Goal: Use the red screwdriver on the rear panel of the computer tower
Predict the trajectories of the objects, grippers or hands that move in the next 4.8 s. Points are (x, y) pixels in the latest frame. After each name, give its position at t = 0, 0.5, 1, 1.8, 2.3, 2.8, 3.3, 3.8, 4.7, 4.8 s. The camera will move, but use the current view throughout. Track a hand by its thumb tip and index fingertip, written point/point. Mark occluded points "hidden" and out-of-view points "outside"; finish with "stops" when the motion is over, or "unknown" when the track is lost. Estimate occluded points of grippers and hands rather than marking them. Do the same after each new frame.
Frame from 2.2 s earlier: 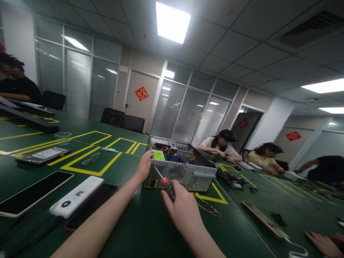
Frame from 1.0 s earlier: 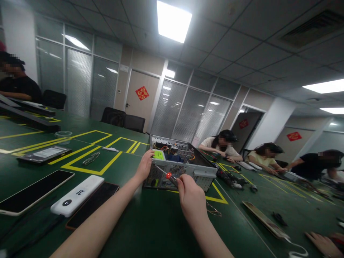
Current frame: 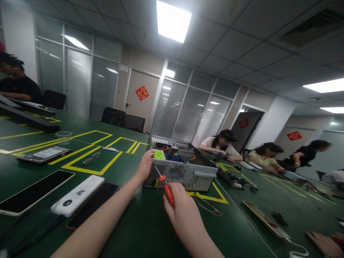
red and black screwdriver: (163, 181) (163, 180) (171, 175) (165, 180) (169, 178) (166, 191) (166, 214) (175, 206) (170, 207) (168, 208)
right hand: (168, 198)/(164, 188) (163, 193)/(166, 184) (183, 176)/(180, 177) (167, 193)/(169, 184) (174, 182)/(177, 188) (166, 206)/(169, 207) (169, 220)/(173, 226) (178, 212)/(179, 217) (170, 210)/(171, 219) (169, 213)/(168, 221)

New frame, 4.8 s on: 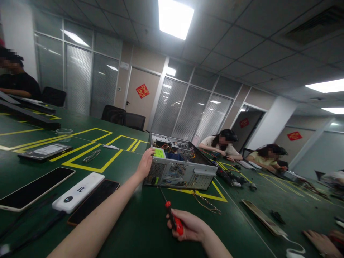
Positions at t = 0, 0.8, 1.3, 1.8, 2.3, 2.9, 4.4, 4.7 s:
red and black screwdriver: (168, 206) (163, 206) (163, 203) (159, 206) (162, 204) (163, 208) (149, 205) (149, 205)
right hand: (168, 211)/(168, 218) (162, 218)/(158, 218) (167, 214)/(161, 218) (164, 225)/(156, 218) (169, 220)/(158, 211) (162, 236)/(156, 222) (152, 221)/(146, 223) (149, 223)/(144, 221)

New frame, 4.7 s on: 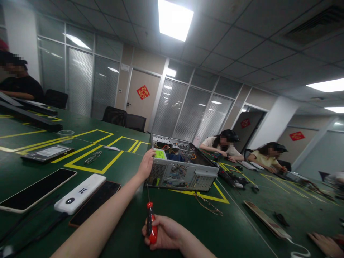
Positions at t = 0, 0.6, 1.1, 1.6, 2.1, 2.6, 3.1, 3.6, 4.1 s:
red and black screwdriver: (150, 206) (151, 204) (145, 206) (152, 205) (149, 204) (155, 211) (160, 208) (160, 208) (165, 208)
right hand: (151, 224)/(146, 223) (150, 221)/(146, 222) (149, 234)/(140, 220) (153, 214)/(146, 213) (149, 226)/(143, 218) (154, 231)/(148, 228) (159, 222)/(155, 224) (158, 220)/(156, 222) (161, 215)/(165, 218)

